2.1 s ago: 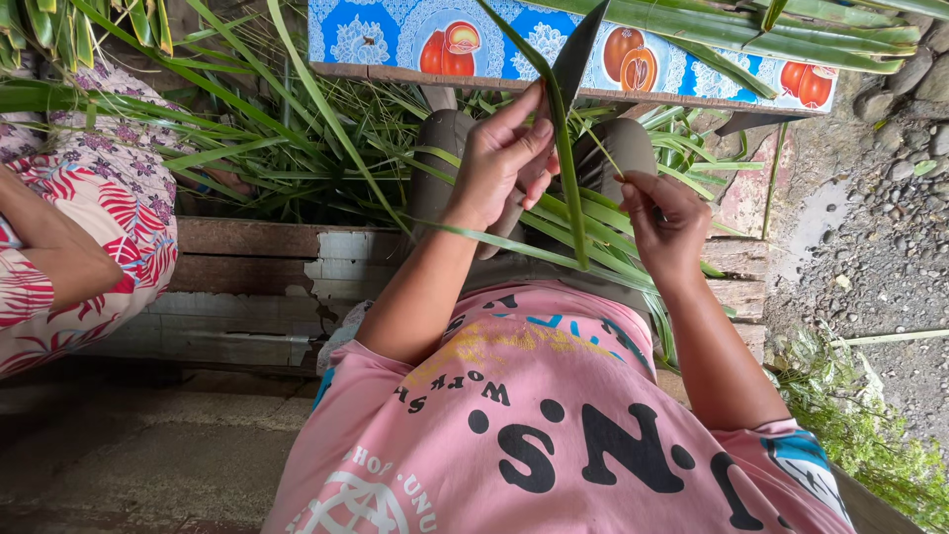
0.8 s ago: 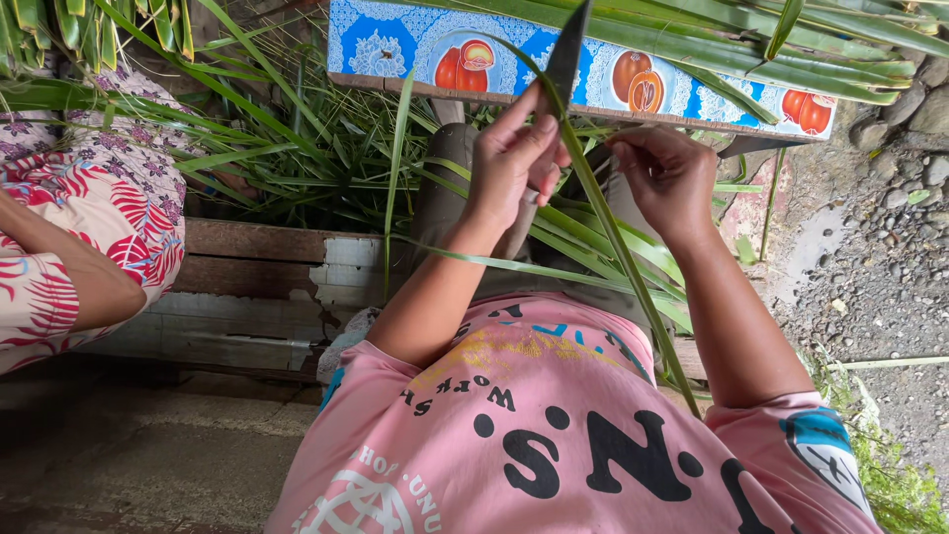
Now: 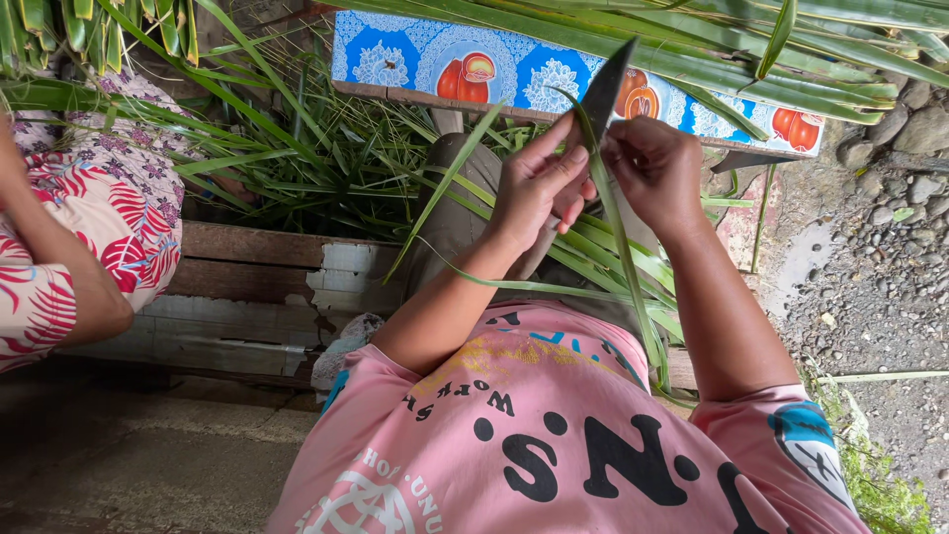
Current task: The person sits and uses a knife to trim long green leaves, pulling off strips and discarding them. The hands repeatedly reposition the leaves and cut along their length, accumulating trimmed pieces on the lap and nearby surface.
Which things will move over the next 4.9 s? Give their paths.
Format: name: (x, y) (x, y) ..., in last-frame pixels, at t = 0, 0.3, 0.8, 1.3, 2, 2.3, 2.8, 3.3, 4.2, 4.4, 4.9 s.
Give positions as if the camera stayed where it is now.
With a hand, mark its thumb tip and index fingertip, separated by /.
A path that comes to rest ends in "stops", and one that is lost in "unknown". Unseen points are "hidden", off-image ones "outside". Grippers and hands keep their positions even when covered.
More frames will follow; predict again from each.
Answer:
knife with wooden handle: (583, 133) (545, 119) (568, 133) (559, 137) (493, 216) (438, 74) (521, 113) (505, 116) (580, 184) (543, 149) (585, 217)
long green palm leaflet with thin midrib: (589, 131) (566, 130) (579, 136) (572, 140) (638, 145) (621, 132) (583, 133) (579, 135) (561, 138) (560, 158) (588, 185)
left hand: (573, 150)/(573, 103) (549, 135)/(536, 86) (568, 150)/(566, 103) (563, 156)/(549, 104) (531, 208)/(542, 196) (436, 108)/(422, 61) (524, 133)/(512, 77) (502, 126)/(492, 76) (581, 193)/(583, 138) (545, 157)/(537, 101) (589, 225)/(594, 174)
right hand: (609, 138)/(601, 139) (629, 161)/(622, 161) (610, 157)/(602, 164) (614, 160)/(604, 172) (685, 148)/(666, 158) (676, 131)/(658, 138) (626, 162)/(612, 168) (628, 172)/(618, 179) (608, 203)/(601, 210) (622, 222)/(597, 228) (597, 206)/(595, 220)

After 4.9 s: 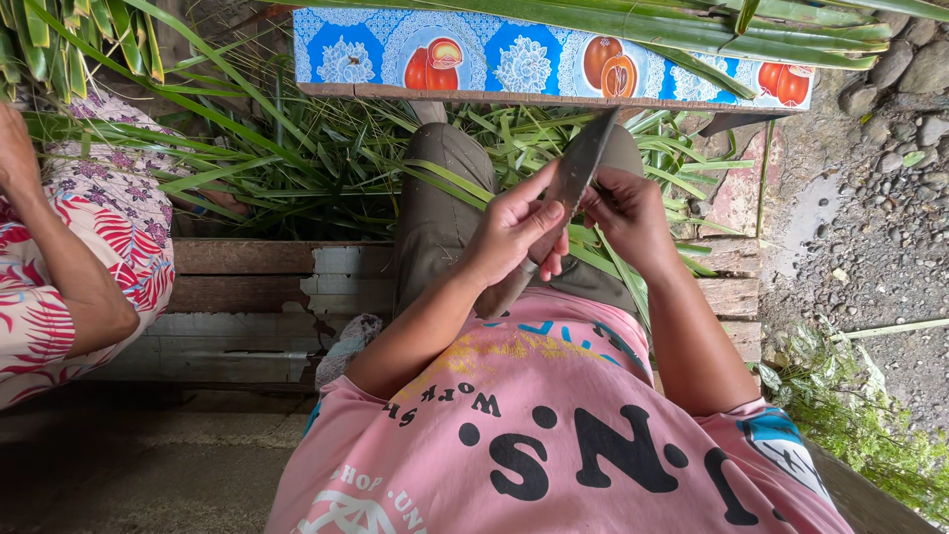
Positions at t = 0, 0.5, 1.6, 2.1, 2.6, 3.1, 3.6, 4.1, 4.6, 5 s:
knife with wooden handle: (559, 200) (552, 197) (564, 205) (537, 179) (505, 165) (557, 199) (525, 176) (568, 208) (533, 179) (558, 191)
long green palm leaflet with thin midrib: (560, 166) (531, 132) (556, 145) (530, 149) (532, 155) (558, 157) (531, 151) (569, 168) (558, 173) (565, 167)
left hand: (563, 209)/(564, 154) (546, 207)/(554, 154) (567, 214)/(570, 152) (537, 188)/(536, 137) (509, 168)/(500, 114) (558, 204)/(557, 142) (522, 184)/(518, 119) (563, 220)/(569, 164) (529, 187)/(531, 136) (554, 204)/(556, 150)
right hand: (573, 187)/(574, 201) (585, 198)/(583, 223) (586, 179)/(582, 187) (580, 197)/(573, 201) (584, 196)/(578, 200) (587, 186)/(578, 186) (580, 198)/(578, 209) (598, 197)/(583, 205) (597, 202)/(591, 206) (586, 181)/(577, 185)

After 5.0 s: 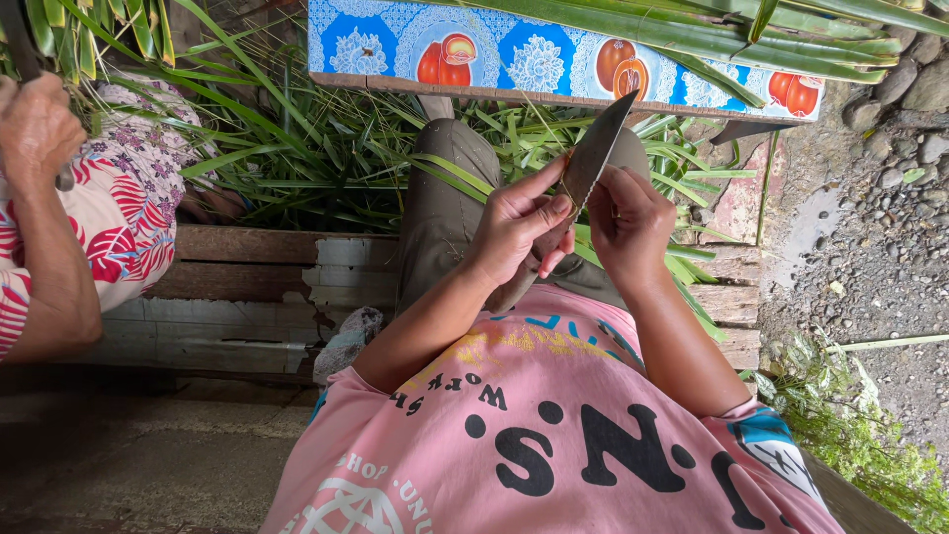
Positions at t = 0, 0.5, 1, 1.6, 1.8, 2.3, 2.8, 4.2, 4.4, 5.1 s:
knife with wooden handle: (571, 190) (552, 176) (545, 170) (576, 196) (559, 178) (570, 188) (561, 174) (494, 128) (468, 106) (594, 237)
long green palm leaflet with thin midrib: (578, 166) (571, 173) (570, 177) (587, 168) (578, 171) (581, 162) (572, 159) (555, 147) (556, 134) (667, 233)
left hand: (566, 202)/(570, 149) (551, 185)/(552, 132) (543, 177)/(540, 124) (573, 206)/(579, 152) (557, 188)/(560, 137) (566, 194)/(567, 143) (558, 185)/(563, 135) (497, 150)/(478, 97) (473, 135)/(447, 80) (581, 242)/(607, 196)
right hand: (598, 181)/(589, 185) (597, 200)/(587, 199) (593, 209)/(587, 216) (610, 181)/(594, 181) (604, 186)/(593, 187) (598, 178)/(586, 188) (589, 177)/(583, 173) (611, 185)/(607, 189) (634, 171)/(627, 170) outside

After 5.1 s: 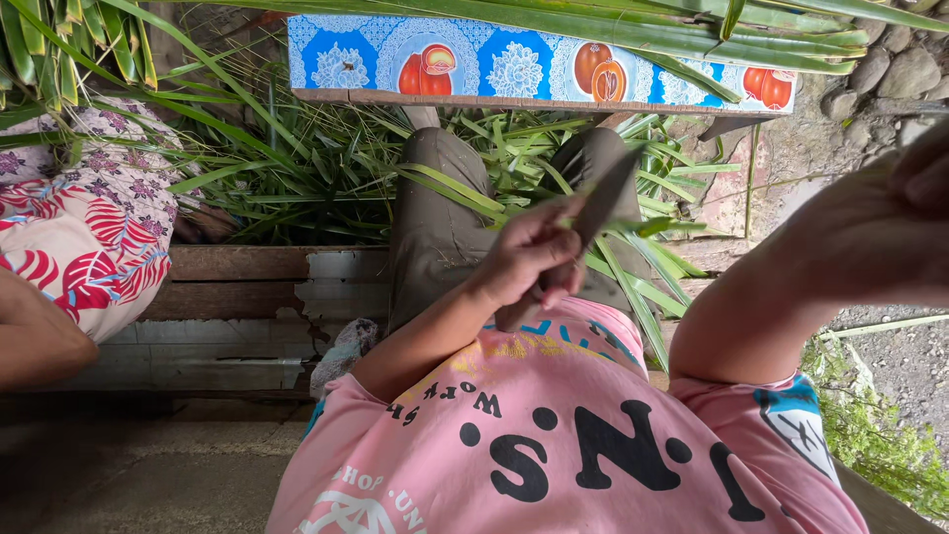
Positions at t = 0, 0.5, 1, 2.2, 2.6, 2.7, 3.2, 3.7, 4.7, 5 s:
knife with wooden handle: (581, 234) (537, 202) (528, 166) (562, 212) (492, 166) (517, 174) (548, 206) (524, 171) (509, 168) (507, 160)
long green palm leaflet with thin midrib: (652, 227) (606, 176) (516, 160) (544, 148) (552, 153) (548, 138) (552, 130) (552, 185) (565, 170) (557, 168)
left hand: (568, 240)/(591, 194) (535, 194)/(561, 118) (526, 165)/(541, 191) (554, 219)/(564, 163) (490, 172)/(497, 129) (507, 181)/(513, 136) (544, 217)/(549, 163) (526, 179)/(505, 107) (498, 166)/(506, 123) (506, 166)/(476, 101)
right hand: outside/(936, 225) (943, 241)/(909, 255) (630, 251)/(629, 282) (570, 197)/(570, 212) (582, 218)/(579, 214) (579, 214)/(572, 201) (566, 188)/(568, 200) (588, 226)/(589, 238) (631, 208)/(623, 213) (608, 216)/(605, 220)

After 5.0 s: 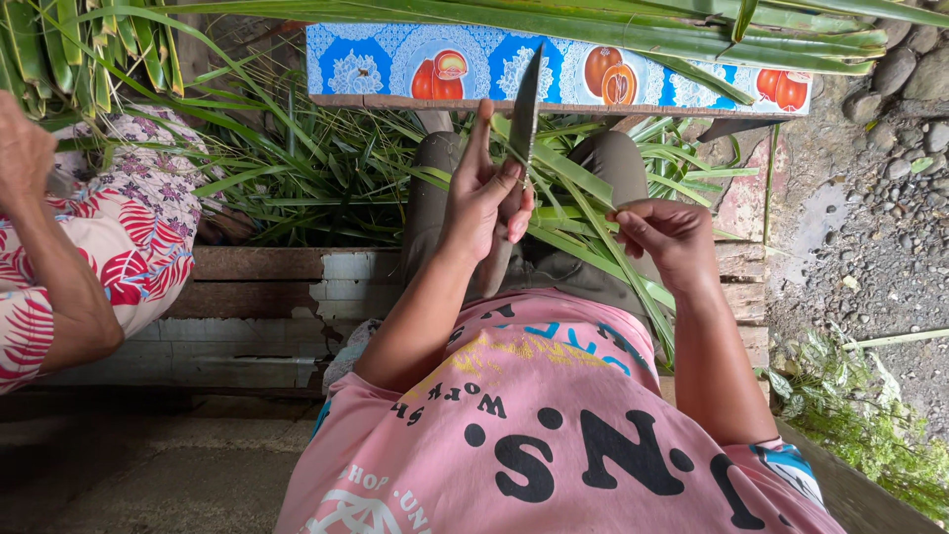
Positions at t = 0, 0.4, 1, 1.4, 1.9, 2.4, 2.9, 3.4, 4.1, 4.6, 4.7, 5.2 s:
knife with wooden handle: (516, 160) (552, 189) (571, 207) (507, 149) (547, 185) (532, 155) (566, 165) (530, 162) (515, 149) (541, 177) (533, 169) (530, 164)
long green palm leaflet with thin midrib: (566, 169) (547, 102) (533, 106) (549, 133) (540, 156) (543, 165) (567, 177) (567, 158) (550, 145) (552, 157) stops
left hand: (515, 166)/(487, 103) (551, 192)/(547, 139) (567, 214)/(581, 164) (504, 158)/(516, 151) (541, 184)/(549, 182) (527, 161)/(533, 158) (562, 178)/(559, 121) (531, 157)/(532, 109) (522, 151)/(519, 100) (544, 176)/(553, 136) (530, 162)/(539, 125) (522, 155)/(530, 119)
right hand: (617, 217)/(615, 221) (594, 201)/(596, 206) (587, 191)/(589, 202) (588, 211)/(587, 211) (585, 210)/(583, 211) (579, 218)/(570, 214) (577, 197)/(571, 192) (610, 199)/(605, 196) (596, 195)/(591, 195) (589, 200)/(585, 206) (591, 207)/(588, 212) (584, 194)/(581, 196)

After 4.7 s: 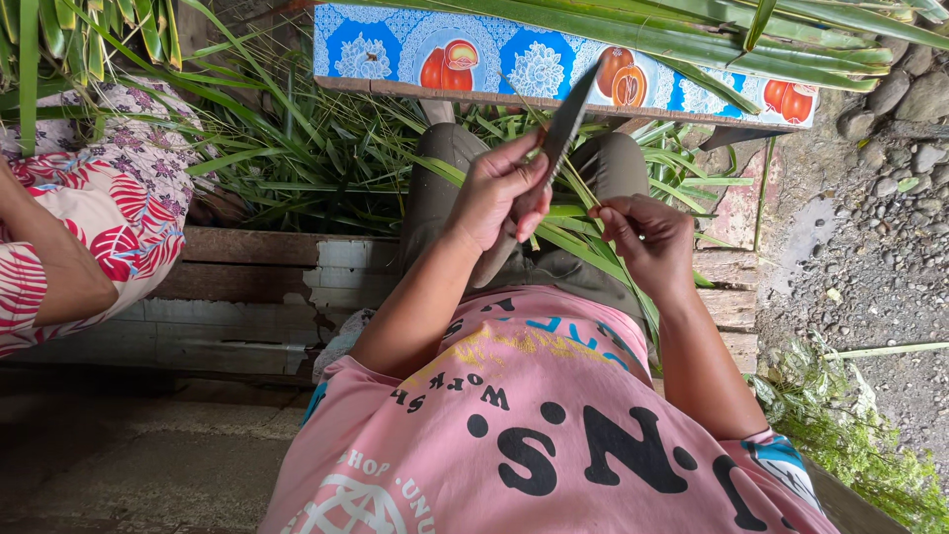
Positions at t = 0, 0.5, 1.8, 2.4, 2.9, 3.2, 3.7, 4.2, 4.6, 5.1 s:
knife with wooden handle: (544, 166) (542, 161) (547, 174) (526, 200) (516, 215) (550, 195) (619, 176) (564, 122) (558, 115) (549, 122)
long green palm leaflet with thin midrib: (566, 163) (563, 158) (587, 148) (490, 131) (483, 159) (411, 199) (298, 65) hidden hidden hidden
left hand: (542, 159)/(552, 122) (534, 151)/(544, 115) (547, 177)/(523, 110) (504, 155)/(503, 139) (492, 165)/(497, 161) (375, 169)/(389, 159) (328, 57)/(307, 35) (574, 164)/(569, 162) (560, 141)/(557, 142) (549, 146)/(545, 150)
right hand: (600, 208)/(596, 212) (594, 194)/(591, 196) (605, 172)/(591, 175) (524, 135)/(527, 166) (513, 165)/(513, 189) (561, 132)/(544, 143) (647, 127)/(633, 136) (649, 52)/(604, 55) (699, 80)/(721, 70) (706, 71)/(717, 47)

